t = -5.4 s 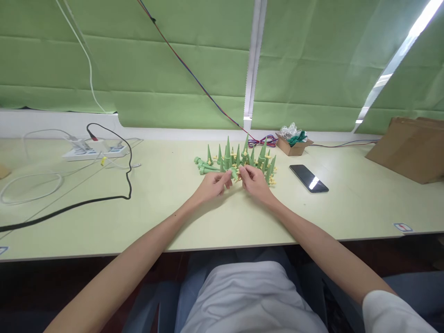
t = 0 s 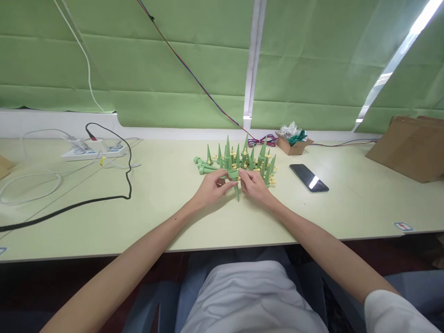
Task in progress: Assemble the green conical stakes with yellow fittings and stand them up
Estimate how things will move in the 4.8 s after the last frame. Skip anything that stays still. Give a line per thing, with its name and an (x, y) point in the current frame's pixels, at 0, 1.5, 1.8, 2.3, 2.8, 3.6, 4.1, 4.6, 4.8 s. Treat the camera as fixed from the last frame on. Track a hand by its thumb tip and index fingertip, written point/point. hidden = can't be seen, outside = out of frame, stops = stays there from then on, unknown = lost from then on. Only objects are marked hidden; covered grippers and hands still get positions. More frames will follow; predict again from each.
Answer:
green conical stake: (235, 181) (233, 177) (232, 172) (235, 175) (235, 173) (235, 179) (235, 181) (233, 179) (233, 178)
left hand: (237, 182)/(229, 185) (233, 173)/(230, 183) (235, 178)/(232, 180) (236, 183)/(235, 177) (235, 178)/(231, 173) (235, 175)/(229, 189) (238, 182)/(231, 188) (238, 184)/(228, 185) (236, 183)/(226, 185)

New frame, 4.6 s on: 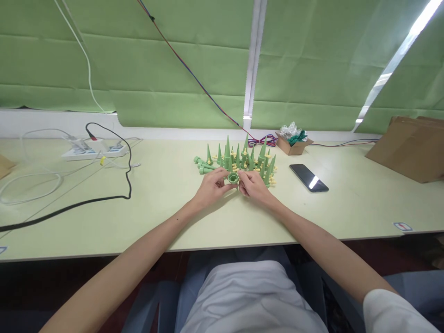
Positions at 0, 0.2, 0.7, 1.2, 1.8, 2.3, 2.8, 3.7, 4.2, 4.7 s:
left hand: (238, 184)/(228, 184) (236, 183)/(226, 184) (234, 172)/(232, 185) (234, 174)/(231, 184) (237, 184)/(230, 186) (233, 174)/(230, 174) (234, 174)/(231, 188) (238, 184)/(234, 184) (236, 181)/(233, 172) (231, 169)/(230, 187)
right hand: (237, 170)/(246, 191) (237, 169)/(245, 189) (239, 166)/(242, 181) (236, 170)/(242, 184) (237, 170)/(246, 193) (242, 164)/(245, 181) (239, 168)/(242, 182) (238, 169)/(247, 191) (240, 167)/(244, 186) (240, 168)/(242, 183)

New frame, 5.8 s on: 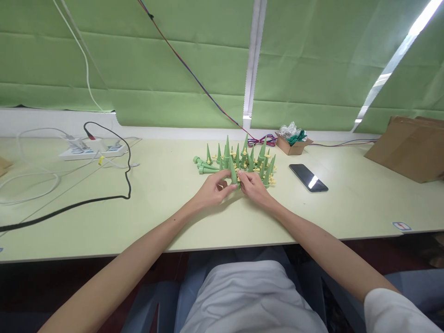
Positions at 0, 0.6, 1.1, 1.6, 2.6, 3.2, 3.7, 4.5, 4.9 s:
small yellow fitting: (237, 175) (238, 178) (236, 179) (236, 181) (234, 184) (234, 184) (232, 179) stops
left hand: (237, 185)/(234, 184) (235, 183)/(236, 184) (238, 184)/(234, 189) (238, 179)/(234, 184) (232, 173)/(231, 187) (233, 172)/(230, 188) (232, 169)/(229, 178) (232, 173)/(228, 178) (228, 167)/(225, 176)
right hand: (237, 170)/(246, 187) (237, 171)/(247, 187) (236, 172)/(246, 185) (235, 172)/(245, 184) (229, 183)/(238, 192) (226, 184)/(240, 191) (232, 175)/(243, 187) (244, 179)/(235, 174) (244, 182)/(234, 178)

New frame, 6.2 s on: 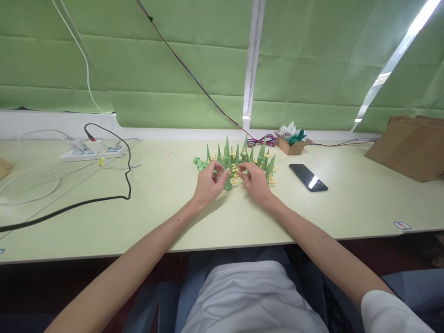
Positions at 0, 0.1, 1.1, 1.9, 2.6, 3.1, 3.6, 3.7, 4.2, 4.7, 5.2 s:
green conical stake: (228, 179) (228, 179) (228, 182) (228, 181) (229, 173) (222, 171) (224, 173) (224, 173) stops
small yellow fitting: (239, 170) (236, 168) (230, 171) (232, 171) (239, 168) (237, 170) (233, 175) stops
left hand: (231, 171)/(224, 172) (231, 171)/(226, 176) (230, 172)/(228, 180) (228, 170)/(226, 178) (233, 180)/(228, 185) (229, 171)/(224, 176) (230, 172)/(226, 177) (230, 172)/(228, 176) (231, 173)/(230, 175) (233, 174)/(231, 177) (234, 175)/(232, 179)
right hand: (241, 172)/(237, 170) (239, 171)/(235, 168) (233, 175)/(231, 175) (236, 172)/(233, 174) (242, 168)/(240, 169) (239, 171)/(237, 174) (237, 173)/(235, 177) (236, 174)/(234, 177) (234, 175)/(233, 180) (235, 173)/(238, 184) (234, 171)/(242, 188)

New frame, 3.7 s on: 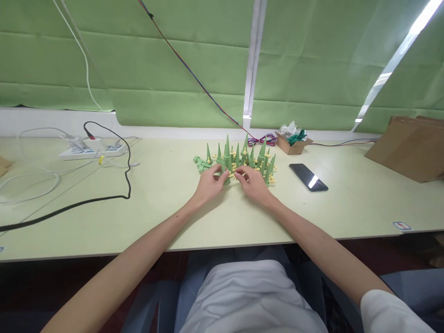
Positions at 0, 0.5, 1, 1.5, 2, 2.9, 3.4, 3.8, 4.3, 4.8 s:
right hand: (236, 173)/(234, 177) (235, 174)/(234, 179) (235, 172)/(238, 183) (234, 170)/(242, 188) (234, 173)/(235, 178) (235, 168)/(242, 186) (235, 174)/(238, 181) (235, 170)/(243, 185) (234, 174)/(238, 182) (235, 170)/(243, 186)

